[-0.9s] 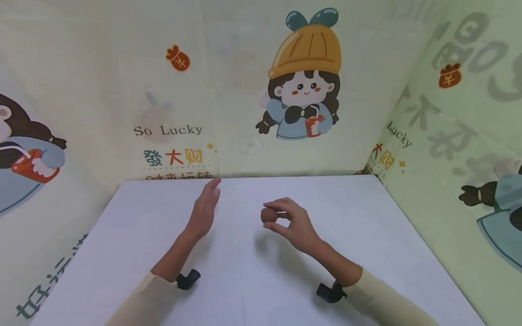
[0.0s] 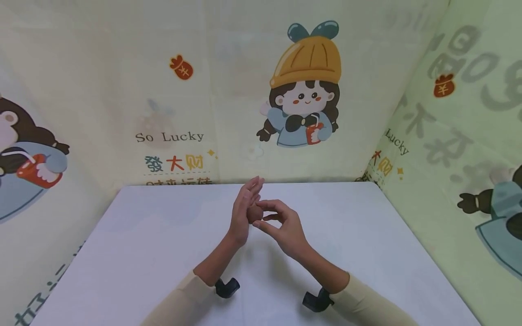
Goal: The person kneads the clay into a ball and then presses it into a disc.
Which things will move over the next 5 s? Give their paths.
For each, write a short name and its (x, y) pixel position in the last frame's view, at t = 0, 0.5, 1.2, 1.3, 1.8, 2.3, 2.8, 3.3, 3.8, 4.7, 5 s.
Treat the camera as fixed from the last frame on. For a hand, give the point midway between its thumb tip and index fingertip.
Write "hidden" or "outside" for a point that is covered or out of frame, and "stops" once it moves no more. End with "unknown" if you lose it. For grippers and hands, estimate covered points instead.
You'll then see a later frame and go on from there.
brown clay ball: (254, 214) (252, 212) (260, 221) (259, 222) (253, 221) (254, 223) (265, 216) (271, 216) (267, 216) (257, 214) (253, 211)
left hand: (254, 186) (253, 185) (252, 186) (248, 184) (232, 173) (244, 177) (262, 183) (264, 187) (256, 183) (240, 171) (234, 165)
right hand: (255, 216) (260, 198) (264, 177) (262, 179) (253, 191) (258, 192) (274, 174) (281, 167) (272, 172) (258, 183) (256, 187)

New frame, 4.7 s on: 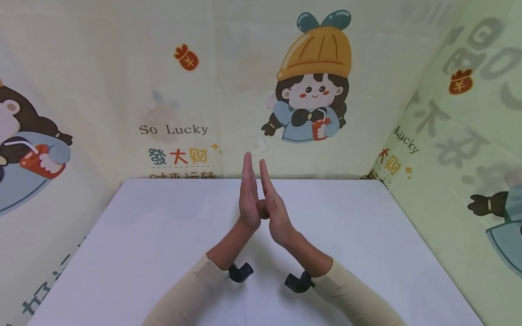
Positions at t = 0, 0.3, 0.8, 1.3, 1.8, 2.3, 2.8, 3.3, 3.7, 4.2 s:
brown clay ball: (263, 209) (258, 206) (262, 208) (270, 208) (273, 205) (270, 203) (259, 203) (249, 200) (252, 200) (263, 203)
left hand: (246, 165) (239, 159) (254, 166) (263, 174) (265, 178) (258, 171) (241, 161) (224, 149) (237, 155) (256, 168)
right hand: (264, 177) (262, 181) (267, 175) (277, 162) (283, 157) (278, 162) (265, 171) (255, 182) (258, 176) (269, 168)

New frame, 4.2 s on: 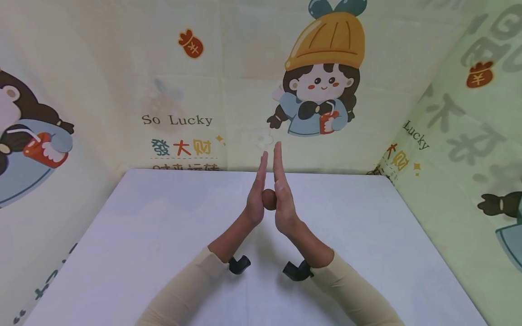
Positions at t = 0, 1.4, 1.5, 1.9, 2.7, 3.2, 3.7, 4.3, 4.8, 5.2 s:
brown clay ball: (269, 199) (277, 201) (274, 201) (266, 199) (264, 200) (277, 201) (280, 203) (273, 203) (264, 200) (259, 199)
left hand: (262, 162) (265, 164) (262, 162) (248, 152) (249, 153) (269, 168) (271, 174) (258, 163) (241, 152) (236, 149)
right hand: (277, 164) (286, 163) (284, 165) (275, 172) (276, 176) (290, 161) (293, 158) (280, 170) (271, 176) (269, 181)

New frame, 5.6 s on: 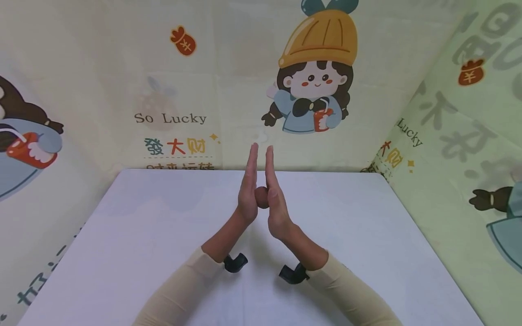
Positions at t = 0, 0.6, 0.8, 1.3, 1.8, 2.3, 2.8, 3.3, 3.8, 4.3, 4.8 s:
brown clay ball: (262, 197) (275, 198) (276, 198) (270, 198) (262, 196) (253, 194) (255, 196) (264, 197) (272, 197) (270, 196) (261, 196)
left hand: (251, 157) (267, 171) (268, 173) (261, 165) (246, 151) (228, 142) (240, 149) (258, 163) (265, 170) (261, 166) (245, 154)
right hand: (271, 169) (287, 153) (288, 153) (279, 160) (269, 167) (262, 177) (262, 174) (272, 164) (284, 151) (281, 156) (268, 166)

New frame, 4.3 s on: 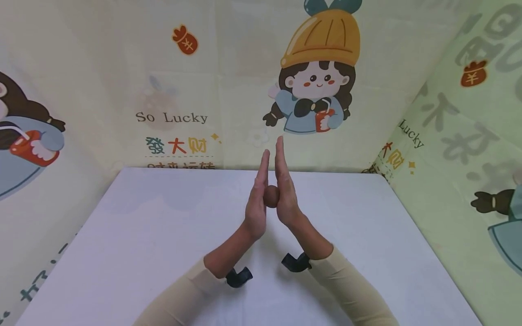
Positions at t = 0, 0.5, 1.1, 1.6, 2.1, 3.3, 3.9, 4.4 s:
brown clay ball: (271, 197) (262, 196) (255, 194) (261, 195) (270, 196) (259, 194) (250, 194) (252, 195)
left hand: (262, 166) (246, 154) (238, 147) (254, 158) (264, 168) (245, 154) (228, 145) (238, 150)
right hand: (282, 156) (269, 166) (261, 173) (267, 168) (279, 155) (267, 166) (258, 175) (259, 175)

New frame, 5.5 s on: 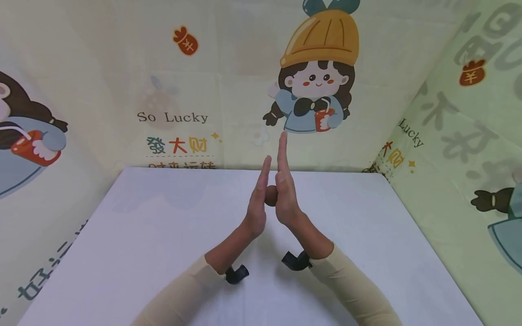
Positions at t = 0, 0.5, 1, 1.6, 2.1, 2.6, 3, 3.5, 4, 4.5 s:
brown clay ball: (272, 196) (269, 195) (261, 195) (251, 194) (253, 194) (261, 195) (266, 194) (267, 195) (260, 196) (253, 194)
left hand: (264, 170) (261, 166) (249, 157) (236, 148) (243, 154) (255, 162) (261, 168) (258, 167) (249, 158) (236, 148)
right hand: (282, 154) (278, 158) (266, 166) (258, 176) (257, 174) (265, 165) (276, 154) (277, 157) (268, 167) (261, 178)

